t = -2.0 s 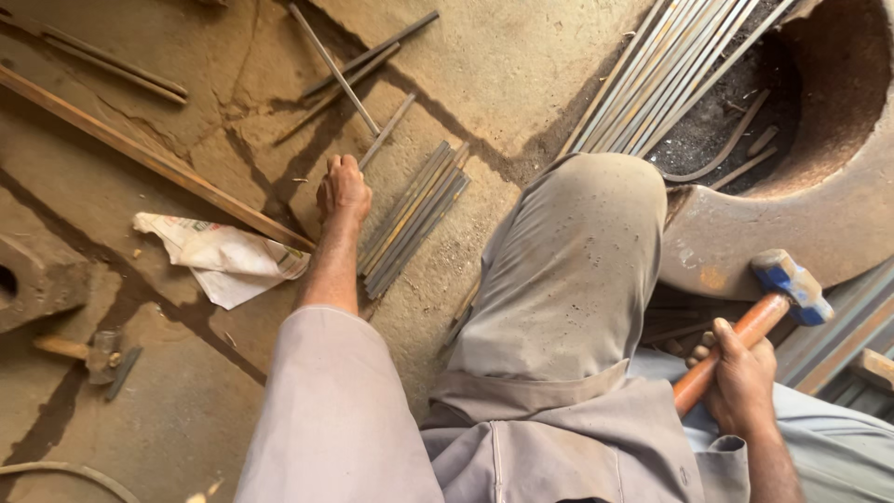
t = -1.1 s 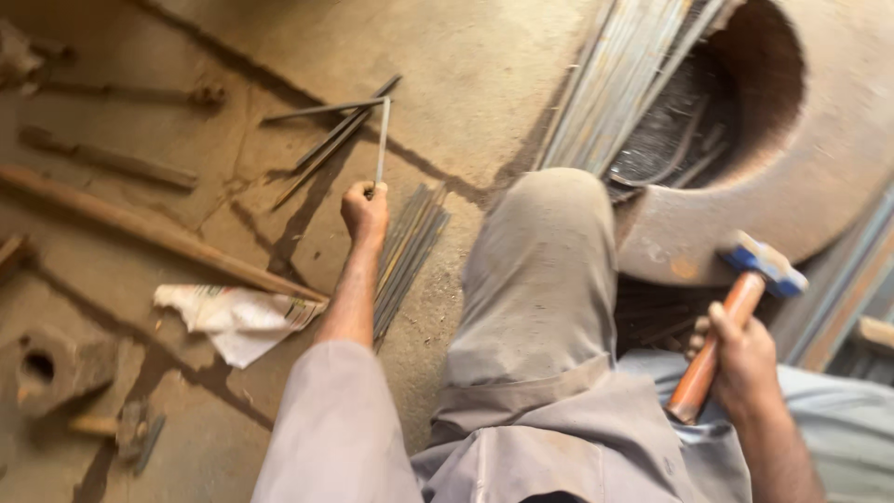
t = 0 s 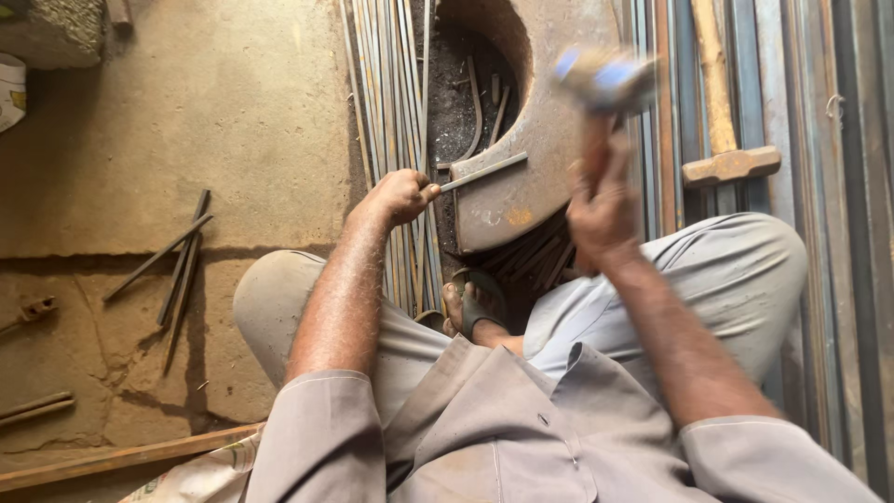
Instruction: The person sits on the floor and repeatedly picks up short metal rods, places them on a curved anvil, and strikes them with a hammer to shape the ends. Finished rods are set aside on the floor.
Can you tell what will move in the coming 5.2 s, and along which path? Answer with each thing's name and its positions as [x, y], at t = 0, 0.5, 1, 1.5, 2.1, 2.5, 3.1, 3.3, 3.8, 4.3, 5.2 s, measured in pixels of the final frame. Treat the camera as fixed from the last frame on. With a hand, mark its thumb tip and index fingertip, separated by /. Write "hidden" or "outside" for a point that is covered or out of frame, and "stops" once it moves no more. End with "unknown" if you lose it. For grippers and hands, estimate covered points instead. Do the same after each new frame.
blue-headed hammer with orange handle: [599, 133] [572, 142] [613, 116] [573, 211] [577, 216] [576, 215] [573, 210] [573, 204] [617, 111] [566, 144] [575, 221]
short grey metal rod: [461, 182] [459, 179] [456, 180] [527, 150] [584, 128] [585, 129] [451, 10] [443, 171] [436, 197] [435, 196] [582, 131]
left hand: [439, 190]/[430, 200] [438, 190]/[430, 193] [435, 185]/[431, 207] [501, 184]/[502, 178] [571, 130]/[584, 129] [570, 130]/[581, 127] [462, 64]/[471, 63] [465, 161]/[451, 179] [469, 188]/[458, 196] [470, 188]/[456, 195] [566, 134]/[587, 137]
right hand: [574, 169]/[598, 136] [563, 168]/[580, 144] [579, 151]/[600, 131] [567, 218]/[564, 227] [568, 221]/[564, 231] [568, 221]/[564, 229] [563, 218]/[561, 227] [557, 210]/[559, 222] [573, 162]/[599, 136] [555, 183]/[572, 160] [558, 238]/[565, 239]

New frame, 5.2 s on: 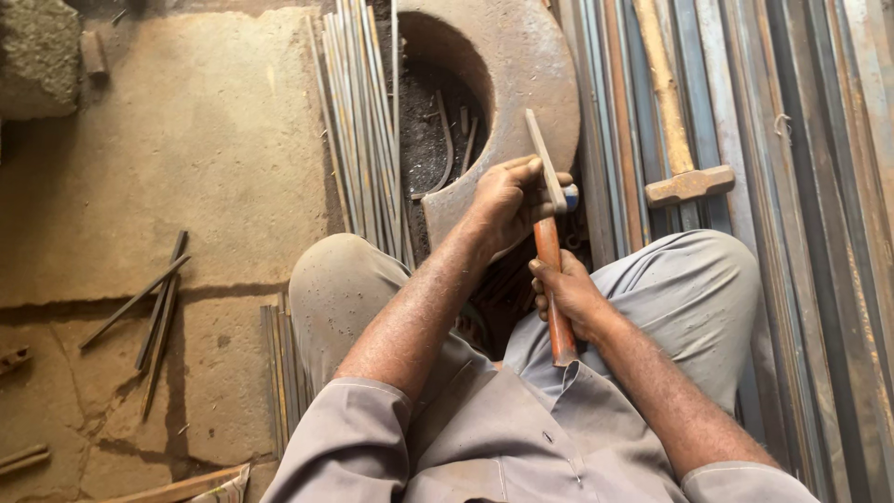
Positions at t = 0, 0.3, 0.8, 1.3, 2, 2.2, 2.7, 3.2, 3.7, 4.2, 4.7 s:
blue-headed hammer with orange handle: [548, 245] [546, 245] [553, 241] [572, 222] [589, 222] [589, 219] [576, 225] [547, 229] [579, 144] [548, 144] [540, 208]
short grey metal rod: [545, 161] [546, 150] [530, 177] [198, 222] [171, 314] [171, 332] stops
short rusty metal rod: hidden hidden hidden hidden hidden [311, 367] [272, 355] [369, 200] [417, 211] [422, 206] [428, 202]
left hand: [532, 162]/[553, 164] [534, 151]/[556, 153] [542, 175]/[551, 176] [240, 245]/[243, 240] [187, 320]/[170, 318] [310, 361]/[277, 364] [288, 376]/[283, 378] [348, 206]/[345, 224] [407, 214]/[396, 232] [411, 212]/[397, 228] [414, 207]/[400, 219]
right hand: [532, 261]/[540, 262] [530, 263]/[538, 265] [535, 262]/[546, 264] [559, 244]/[566, 245] [574, 247]/[586, 248] [575, 244]/[586, 245] [560, 243]/[568, 246] [532, 245]/[535, 242] [566, 203]/[568, 191] [532, 193]/[541, 174] [526, 239]/[533, 240]

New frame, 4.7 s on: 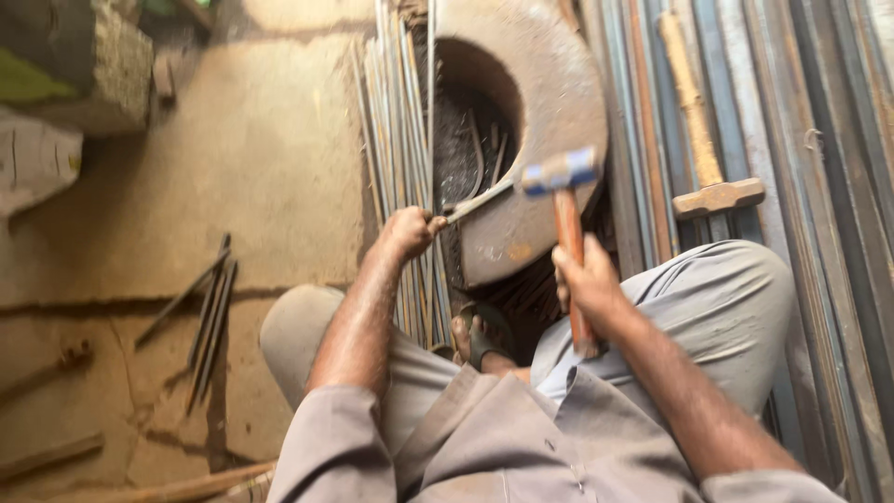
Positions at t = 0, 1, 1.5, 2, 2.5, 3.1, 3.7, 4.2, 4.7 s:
blue-headed hammer with orange handle: [568, 219] [572, 251] [571, 253] [571, 251] [566, 249] [562, 154] [567, 244] [568, 250] [574, 244]
short rusty metal rod: [458, 214] [558, 157] [557, 160] [550, 160] [481, 196] [484, 198] [522, 194] [556, 159] [537, 158]
left hand: [445, 219]/[431, 230] [549, 158]/[565, 163] [542, 155]/[560, 165] [539, 156]/[561, 166] [462, 215]/[449, 218] [470, 210]/[452, 206] [509, 218]/[510, 219] [546, 162]/[564, 169] [553, 153]/[557, 161]
right hand: [555, 249]/[561, 250] [562, 267]/[564, 275] [562, 268]/[563, 276] [561, 267]/[563, 274] [551, 258]/[554, 270] [539, 191]/[550, 178] [563, 261]/[562, 270] [562, 262]/[560, 272] [557, 270]/[573, 276]

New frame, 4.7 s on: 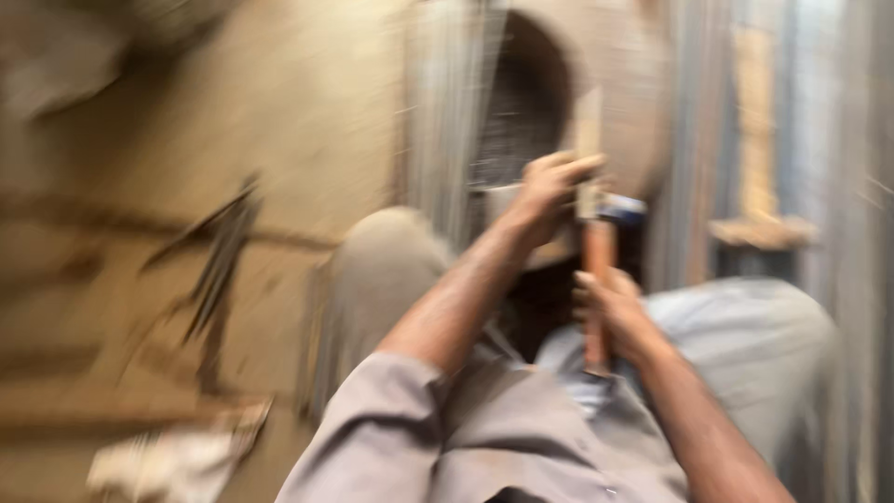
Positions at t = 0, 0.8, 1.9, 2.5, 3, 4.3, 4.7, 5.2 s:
blue-headed hammer with orange handle: [599, 251] [633, 232] [631, 233] [589, 247] [582, 184] [591, 257] stops
short rusty metal rod: [590, 154] hidden [253, 261] stops
short square metal rod: hidden hidden [295, 345] [462, 207] [466, 210] [577, 187] [603, 165] [604, 160]
left hand: [601, 153]/[602, 162] [293, 277]/[281, 270] [310, 316]/[311, 315] [452, 213]/[438, 220] [459, 213]/[433, 231] [576, 186]/[581, 188] [593, 163]/[609, 167] [593, 160]/[611, 161]
right hand: [577, 274]/[592, 283] [611, 263]/[619, 265] [623, 229]/[620, 251] [572, 256]/[574, 262] [571, 217]/[588, 197] [581, 268]/[577, 276] stops

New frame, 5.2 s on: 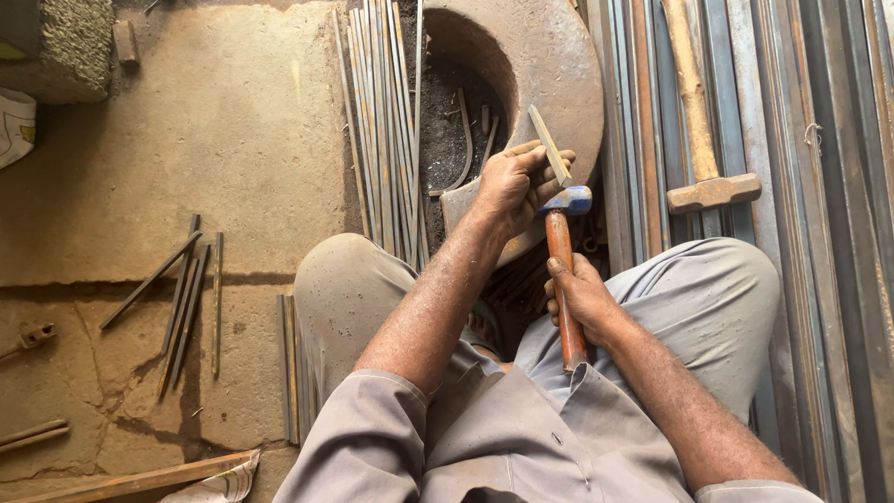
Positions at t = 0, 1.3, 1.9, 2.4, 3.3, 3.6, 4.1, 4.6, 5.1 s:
blue-headed hammer with orange handle: [560, 245] [541, 161] [560, 244] [561, 245] [561, 246] [557, 244] [590, 125] [576, 215] [601, 193]
short square metal rod: [550, 145] [491, 170] [534, 167] [562, 133] [555, 137] [494, 163] [491, 168] [488, 166] [299, 248]
left hand: [540, 147]/[558, 145] [481, 187]/[478, 191] [528, 179]/[525, 181] [551, 138]/[562, 138] [553, 139]/[553, 142] [464, 187]/[470, 195] [466, 197]/[468, 201] [462, 189]/[466, 185] [320, 254]/[322, 258]
right hand: [550, 258]/[551, 266] [535, 195]/[550, 161] [549, 259]/[551, 265] [549, 260]/[551, 263] [549, 260]/[552, 266] [543, 258]/[547, 267] [566, 177]/[585, 151] [562, 230]/[568, 238] [592, 201]/[590, 212]

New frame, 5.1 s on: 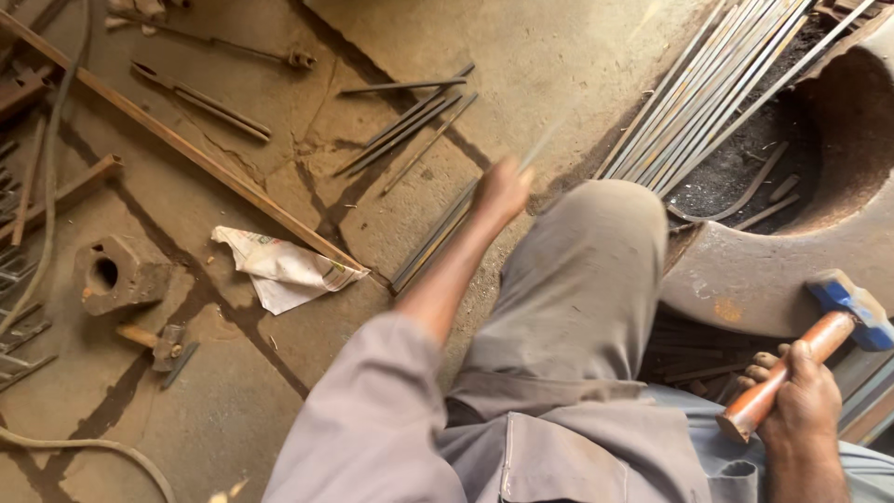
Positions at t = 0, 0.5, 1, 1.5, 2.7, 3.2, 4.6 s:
blue-headed hammer with orange handle: [820, 342] [832, 355] [838, 352] [837, 355] outside [831, 281] [753, 349]
short square metal rod: [531, 156] [436, 134] [413, 132] stops
short square metal rod: hidden hidden [439, 260] [429, 238] [657, 225] [659, 224] [817, 272]
left hand: [526, 174]/[520, 178] [426, 168]/[416, 166] [448, 260]/[427, 253] [434, 240]/[425, 234] [644, 221]/[607, 218] [646, 222]/[615, 221] [821, 268]/[818, 274]
right hand: [802, 341]/[785, 347] [809, 355]/[794, 362] [810, 356]/[794, 363] [820, 352]/[799, 358] [846, 309]/[878, 305] [786, 298]/[817, 294] [734, 348]/[723, 356]

